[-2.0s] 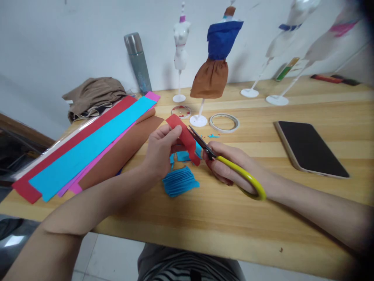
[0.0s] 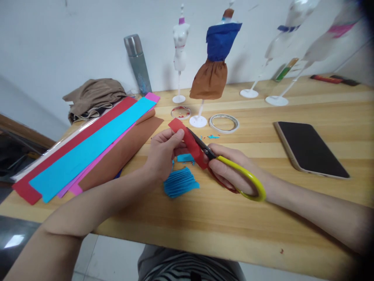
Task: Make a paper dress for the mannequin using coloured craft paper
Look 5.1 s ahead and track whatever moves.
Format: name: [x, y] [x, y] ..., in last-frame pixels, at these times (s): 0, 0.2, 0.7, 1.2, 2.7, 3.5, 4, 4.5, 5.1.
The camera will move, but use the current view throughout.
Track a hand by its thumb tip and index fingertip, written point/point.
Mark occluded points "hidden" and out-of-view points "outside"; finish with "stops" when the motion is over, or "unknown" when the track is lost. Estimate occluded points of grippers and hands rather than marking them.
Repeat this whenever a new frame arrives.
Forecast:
scissors with red and yellow handles: [217, 159] [217, 160] [218, 160] [219, 159] [219, 150] [223, 159] [219, 154] stops
short red paper strip: [188, 140] [188, 141] [189, 141] [187, 138] [182, 139] [170, 116] [190, 128] [191, 122] [194, 132]
left hand: [189, 127]/[189, 138] [190, 126]/[190, 138] [194, 128]/[191, 143] [191, 125]/[189, 140] [184, 124]/[186, 130] [169, 105]/[167, 113] [192, 115]/[185, 130] [182, 111]/[175, 117] [201, 128]/[191, 136]
right hand: [204, 159]/[205, 164] [205, 160]/[208, 167] [207, 164]/[208, 168] [209, 161]/[210, 167] [213, 147]/[213, 162] [223, 162]/[218, 158] [209, 145]/[205, 135] [191, 127]/[194, 120] [193, 121]/[198, 123]

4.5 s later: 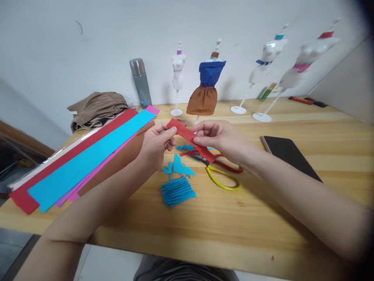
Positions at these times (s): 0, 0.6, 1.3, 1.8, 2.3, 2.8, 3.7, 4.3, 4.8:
short red paper strip: [188, 136] [191, 145] [184, 136] [184, 123] [187, 120] [188, 122] [189, 125] [195, 108] [200, 89]
left hand: [181, 126]/[174, 131] [197, 142]/[188, 148] [188, 128]/[179, 132] [165, 122]/[159, 124] [165, 124]/[161, 121] [165, 116]/[163, 123] [168, 129]/[164, 128] [170, 114]/[166, 113] [179, 93]/[178, 85]
right hand: [188, 141]/[191, 134] [190, 136]/[194, 138] [192, 149]/[186, 143] [203, 126]/[210, 125] [211, 118]/[216, 115] [222, 111]/[220, 119] [207, 124]/[214, 125] [217, 105]/[227, 108] [222, 90]/[230, 92]

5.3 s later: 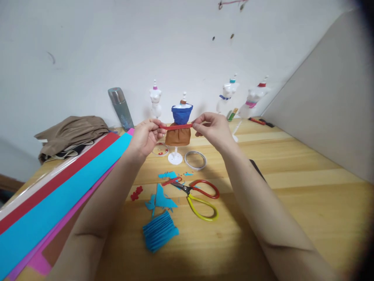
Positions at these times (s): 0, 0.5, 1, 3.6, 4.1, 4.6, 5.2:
short red paper strip: [177, 126] [178, 125] [183, 126] [157, 165] [157, 165] hidden hidden
pointed turquoise paper scrap: [163, 199] [163, 199] [163, 199] [163, 199] [162, 198] [171, 182] [173, 167]
long turquoise paper sheet: [65, 197] [65, 197] [65, 197] [71, 210] [67, 215] stops
left hand: [158, 129]/[158, 124] [173, 129]/[172, 121] [171, 128]/[174, 129] [124, 179]/[125, 185] [145, 183]/[148, 185] [169, 183]/[175, 177] [176, 161]/[169, 169]

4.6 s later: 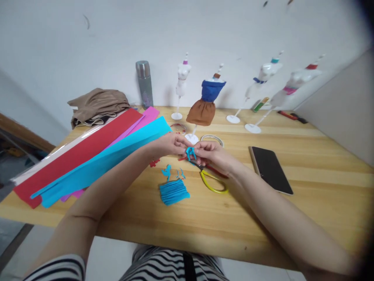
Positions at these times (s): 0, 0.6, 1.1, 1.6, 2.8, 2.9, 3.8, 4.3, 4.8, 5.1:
pointed turquoise paper scrap: [191, 153] [194, 140] [195, 147] [203, 146] [200, 139] [199, 138] [198, 141] [204, 142] [207, 110] [204, 110]
left hand: [188, 154]/[194, 150] [198, 135]/[190, 141] [207, 137]/[191, 148] [208, 139]/[190, 150] [185, 136]/[188, 135] [187, 134]/[188, 136] [188, 139]/[190, 138] [199, 136]/[199, 136] [195, 106]/[200, 104] [195, 104]/[196, 105]
right hand: [190, 152]/[194, 156] [206, 136]/[212, 138] [199, 144]/[201, 143] [211, 134]/[214, 137] [258, 114]/[227, 131] [263, 110]/[227, 131] [208, 138]/[198, 138] [203, 134]/[208, 136] [214, 105]/[218, 106] [213, 104]/[218, 105]

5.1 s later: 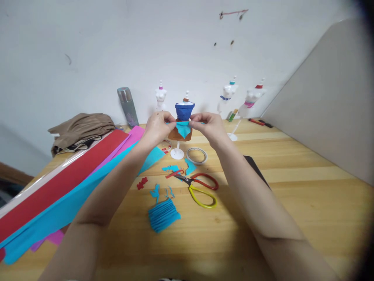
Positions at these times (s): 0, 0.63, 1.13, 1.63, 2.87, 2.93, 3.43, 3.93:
pointed turquoise paper scrap: [183, 128] [184, 123] [184, 127] [184, 145] [177, 159] stops
long turquoise paper sheet: [81, 196] [81, 196] [81, 196] [81, 196] [82, 187] [83, 187] [77, 188] [76, 189]
left hand: [173, 124]/[175, 125] [176, 122]/[176, 122] [174, 124]/[175, 123] [170, 142]/[165, 144] [136, 158]/[130, 152] [135, 158]/[129, 151] [128, 162]/[126, 156] [124, 157]/[125, 157]
right hand: [189, 123]/[193, 124] [188, 121]/[193, 121] [190, 123]/[193, 123] [192, 141]/[199, 143] [184, 164]/[181, 168] [183, 165]/[180, 169] [181, 172]/[179, 176] [208, 191]/[202, 189]

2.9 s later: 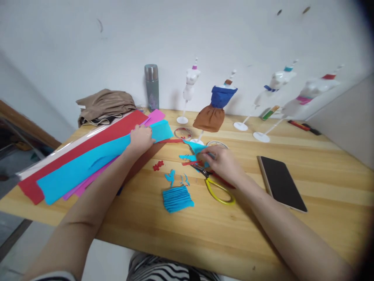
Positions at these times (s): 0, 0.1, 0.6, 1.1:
left hand: [154, 140]/[148, 133] [153, 140]/[148, 132] [145, 142]/[143, 137] [142, 137]/[142, 137]
right hand: [204, 154]/[199, 157] [203, 156]/[198, 159] [199, 162]/[196, 165] [227, 186]/[220, 183]

